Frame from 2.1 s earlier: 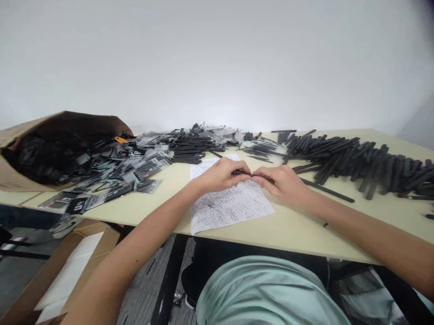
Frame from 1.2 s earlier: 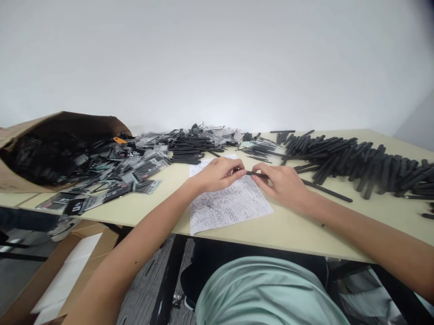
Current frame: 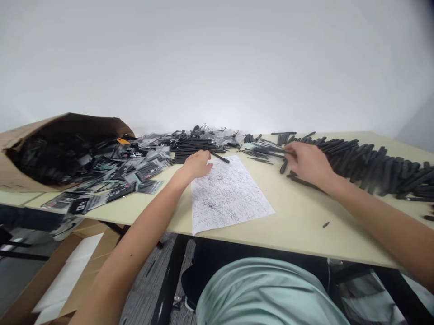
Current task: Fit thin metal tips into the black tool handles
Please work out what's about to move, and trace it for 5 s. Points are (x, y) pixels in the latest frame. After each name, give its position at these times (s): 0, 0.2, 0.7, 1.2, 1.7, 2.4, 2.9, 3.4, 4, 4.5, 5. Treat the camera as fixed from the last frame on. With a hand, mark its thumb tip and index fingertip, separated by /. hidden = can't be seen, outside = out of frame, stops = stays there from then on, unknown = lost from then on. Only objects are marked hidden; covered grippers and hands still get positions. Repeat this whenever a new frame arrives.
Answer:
black tool handle: (288, 152) (317, 140) hidden hidden hidden hidden hidden hidden hidden hidden hidden
black tool handle: hidden hidden hidden hidden (193, 166) (239, 164) (242, 177) (243, 182) (246, 180) stops
left hand: (211, 164)/(210, 160) (203, 167)/(206, 162) (196, 168)/(203, 161) (199, 167)/(207, 165) (189, 168)/(198, 165) (242, 165)/(236, 159) (250, 184)/(249, 177) (249, 189)/(251, 187) (251, 183)/(254, 182) (253, 188)/(251, 183) (252, 183)/(248, 186)
right hand: (288, 156)/(283, 150) (313, 146)/(311, 140) (335, 152)/(349, 146) (322, 149)/(346, 140) (308, 153)/(326, 145) (258, 175)/(256, 162) (253, 184)/(254, 182) (252, 186)/(256, 185) (253, 183)/(259, 184) stops

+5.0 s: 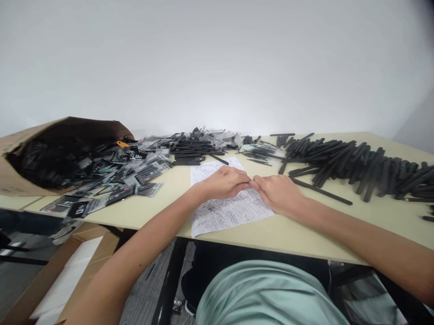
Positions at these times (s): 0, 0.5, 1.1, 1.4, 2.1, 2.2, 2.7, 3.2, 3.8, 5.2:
left hand: (251, 185)/(248, 188) (252, 182)/(247, 187) (252, 181)/(246, 185) (251, 184)/(249, 178) (252, 185)/(250, 178) (250, 185)/(250, 179) (251, 179)/(244, 186) (252, 182)/(249, 180) (250, 181)/(247, 182) (246, 173)/(244, 178)
right hand: (253, 183)/(258, 187) (255, 180)/(260, 185) (257, 179)/(261, 185) (257, 179)/(260, 183) (257, 179)/(259, 184) (257, 180)/(260, 184) (255, 179)/(260, 184) (255, 182)/(255, 180) (255, 182)/(255, 182) (256, 180)/(253, 177)

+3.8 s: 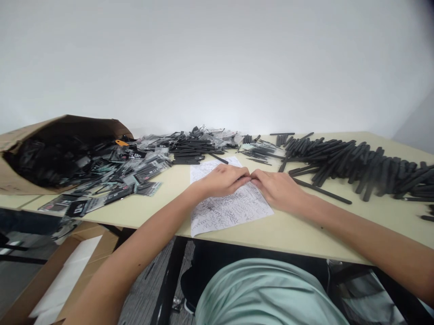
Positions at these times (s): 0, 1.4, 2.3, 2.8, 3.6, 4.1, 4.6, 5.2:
black tool handle: (245, 176) (244, 175) (236, 171) (229, 160) (222, 159) (226, 166) (226, 166) (219, 155)
thin metal-tipped rod: hidden hidden (251, 173) (249, 162) (266, 155) hidden hidden hidden
thin metal-tipped rod: hidden hidden hidden hidden hidden hidden (269, 155) (252, 149)
left hand: (250, 180)/(246, 182) (245, 172)/(243, 177) (245, 172)/(246, 173) (235, 160)/(236, 161) (227, 158)/(226, 161) (233, 168)/(231, 171) (234, 168)/(232, 169) (232, 147)/(233, 145)
right hand: (255, 181)/(255, 181) (256, 179)/(253, 176) (255, 176)/(260, 179) (265, 165)/(263, 167) (277, 159)/(278, 162) (279, 165)/(282, 167) (280, 160)/(281, 162) (272, 157)/(270, 157)

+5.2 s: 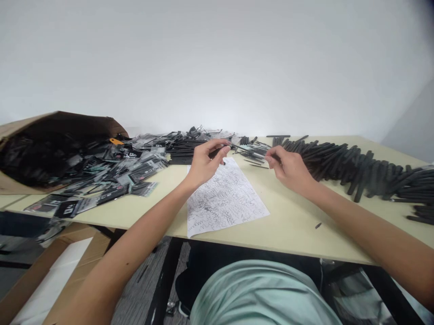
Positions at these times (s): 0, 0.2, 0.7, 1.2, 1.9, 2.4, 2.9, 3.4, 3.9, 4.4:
black tool handle: (217, 156) (217, 156) (217, 156) (217, 157) (222, 161) (227, 168) (228, 169) (227, 166) (231, 172) (237, 178)
thin metal-tipped rod: (250, 151) (249, 152) (251, 152) (251, 154) (247, 160) (243, 169) (242, 171) (241, 167) (243, 174) hidden
left hand: (230, 148)/(231, 146) (230, 148)/(232, 146) (231, 148)/(234, 148) (230, 152)/(234, 151) (232, 161)/(234, 161) (239, 170)/(242, 170) (239, 171)/(240, 173) (238, 168)/(239, 169) (243, 176)/(244, 175) (251, 187)/(249, 170)
right hand: (269, 158)/(267, 159) (268, 161)/(266, 161) (270, 159)/(268, 160) (272, 158)/(270, 160) (272, 159)/(270, 160) (262, 170)/(261, 173) (259, 171)/(260, 176) (259, 169)/(259, 175) (253, 178)/(251, 179) (249, 183)/(247, 181)

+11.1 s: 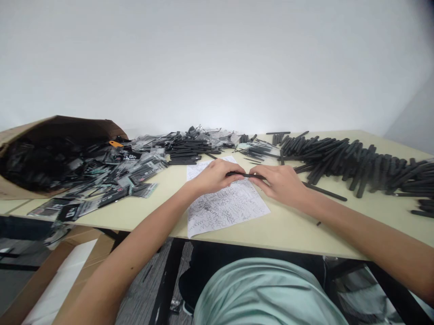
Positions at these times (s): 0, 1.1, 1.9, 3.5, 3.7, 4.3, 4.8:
black tool handle: (237, 173) (240, 175) (246, 178) hidden hidden hidden hidden
black tool handle: hidden hidden hidden (189, 163) (194, 163) (216, 154) (240, 170)
left hand: (244, 178)/(247, 176) (249, 174)/(250, 154) (245, 181)/(237, 183) (186, 167)/(191, 161) (189, 167)/(197, 160) (220, 154)/(221, 138) (249, 178)/(236, 170)
right hand: (251, 179)/(251, 175) (249, 183)/(247, 177) (249, 183)/(253, 183) (324, 149)/(332, 146) (321, 148)/(330, 149) (283, 151)/(284, 148) (247, 180)/(246, 175)

